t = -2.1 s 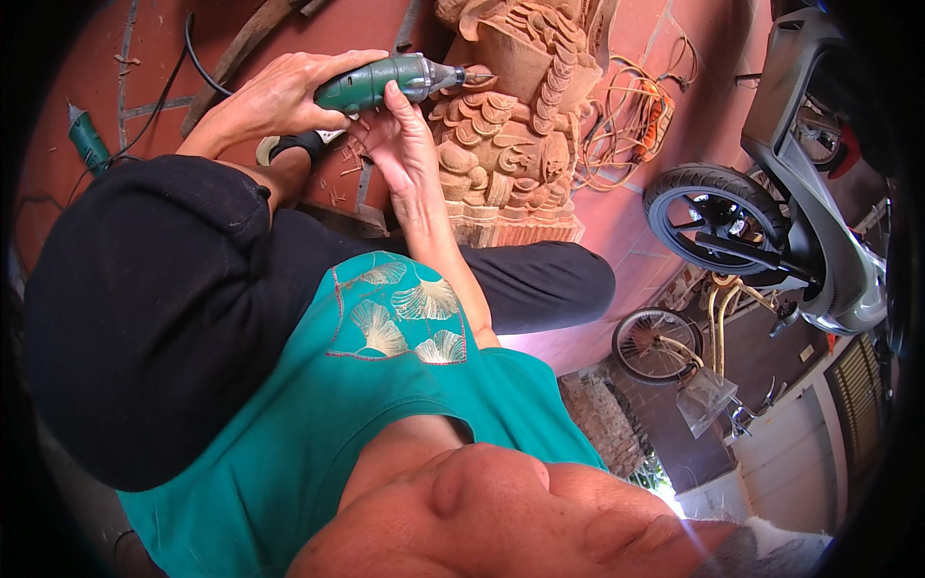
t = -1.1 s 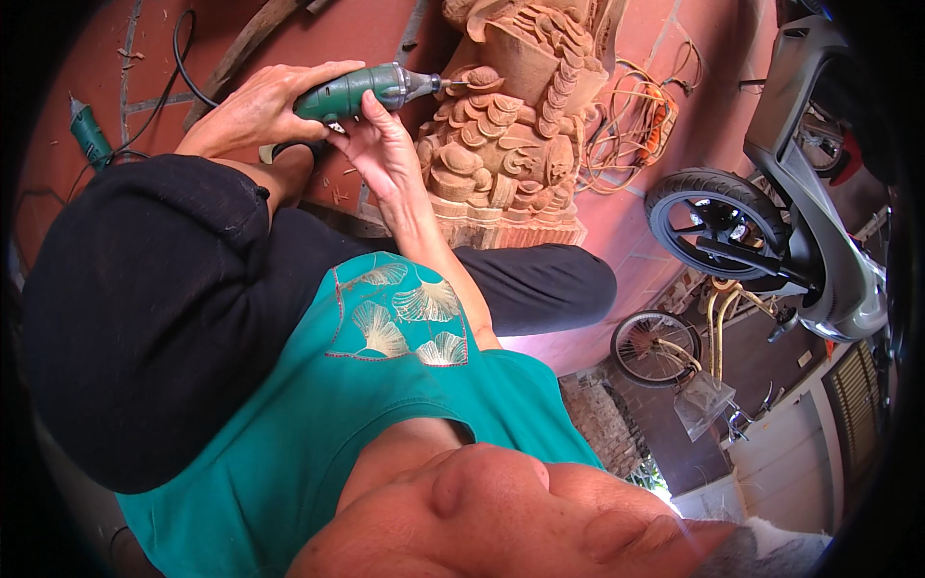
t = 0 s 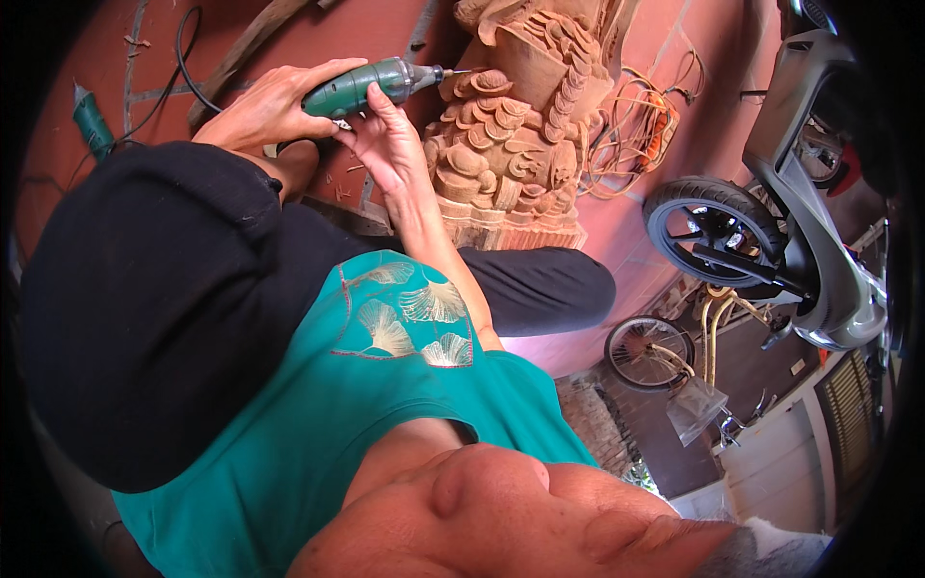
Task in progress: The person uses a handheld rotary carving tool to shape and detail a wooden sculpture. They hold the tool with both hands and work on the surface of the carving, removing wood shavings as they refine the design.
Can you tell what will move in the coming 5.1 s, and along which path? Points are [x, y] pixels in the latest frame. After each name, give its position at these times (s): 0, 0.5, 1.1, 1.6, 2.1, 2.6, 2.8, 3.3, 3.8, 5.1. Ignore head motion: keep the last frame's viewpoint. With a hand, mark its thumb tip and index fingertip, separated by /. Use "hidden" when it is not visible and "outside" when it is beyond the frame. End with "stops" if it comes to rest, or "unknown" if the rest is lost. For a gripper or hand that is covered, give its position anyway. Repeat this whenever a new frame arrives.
green rotary carving tool: [369, 87] [382, 78] [381, 80] [369, 85] [366, 95] [367, 98] [374, 99] [379, 96] [365, 100] [391, 102]
left hand: [333, 133]/[367, 61] [347, 121]/[381, 55] [348, 123]/[379, 55] [334, 128]/[368, 61] [332, 138]/[369, 73] [328, 139]/[369, 75] [334, 137]/[377, 76] [338, 134]/[378, 72] [325, 141]/[374, 72] [339, 133]/[392, 76]
right hand: [374, 87]/[364, 73] [391, 78]/[375, 68] [389, 77]/[374, 67] unknown

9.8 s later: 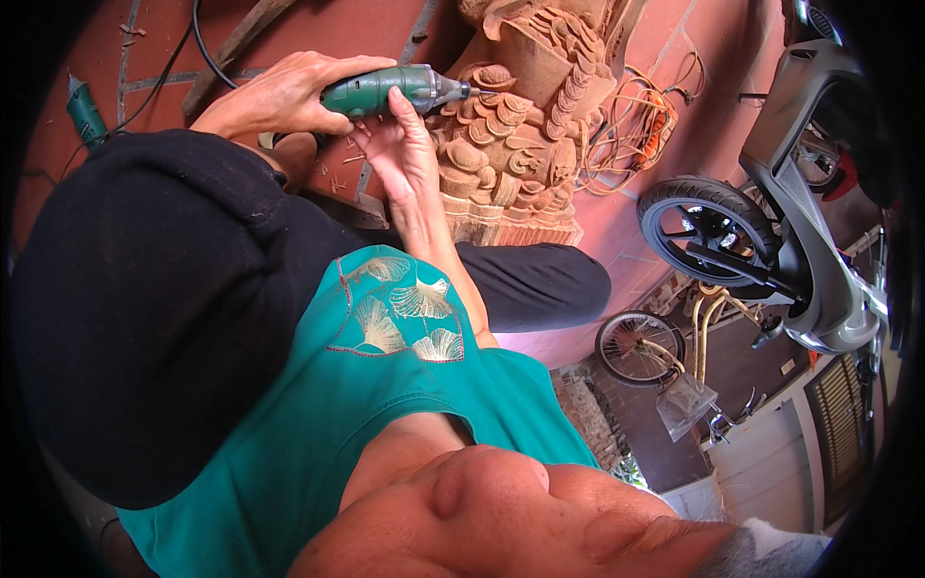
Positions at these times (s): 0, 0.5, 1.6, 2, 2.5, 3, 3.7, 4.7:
green rotary carving tool: [392, 91] [394, 90] [393, 97] [395, 98] [396, 98] [397, 102] [399, 104] [408, 104]
left hand: [344, 125]/[393, 63] [348, 126]/[396, 65] [333, 132]/[394, 68] [334, 132]/[395, 69] [335, 132]/[398, 69] [343, 129]/[402, 71] [343, 131]/[404, 75] [348, 129]/[414, 75]
right hand: [392, 93]/[385, 77] [395, 92]/[390, 76] [394, 98]/[382, 83] [397, 101]/[385, 85] [399, 101]/[387, 85] [400, 104]/[390, 86] [398, 109]/[392, 89] [410, 107]/[402, 88]

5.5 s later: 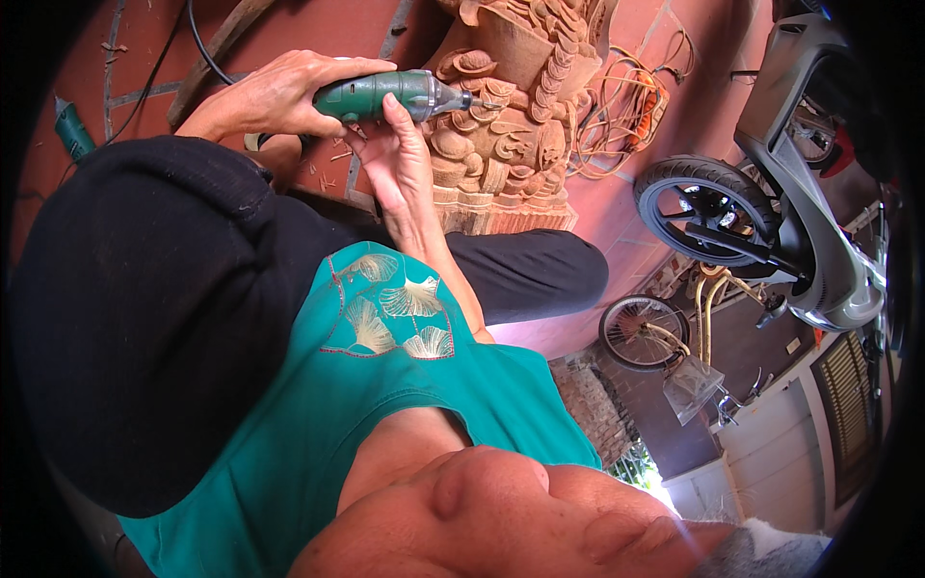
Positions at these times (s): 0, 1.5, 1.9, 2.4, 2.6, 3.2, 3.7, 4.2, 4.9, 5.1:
left hand: [325, 128]/[388, 65] [340, 124]/[397, 62] [345, 123]/[398, 61] [332, 127]/[391, 63] [321, 131]/[383, 64] [317, 129]/[377, 69] [315, 128]/[371, 69] [315, 127]/[370, 68] stops
right hand: [388, 99]/[382, 81] [392, 94]/[388, 78] [395, 91]/[391, 76] [390, 97]/[382, 79] [383, 99]/[380, 80] [374, 102]/[367, 85] [370, 100]/[362, 84] [369, 98]/[361, 82] [368, 95]/[364, 76] [369, 94]/[365, 75]

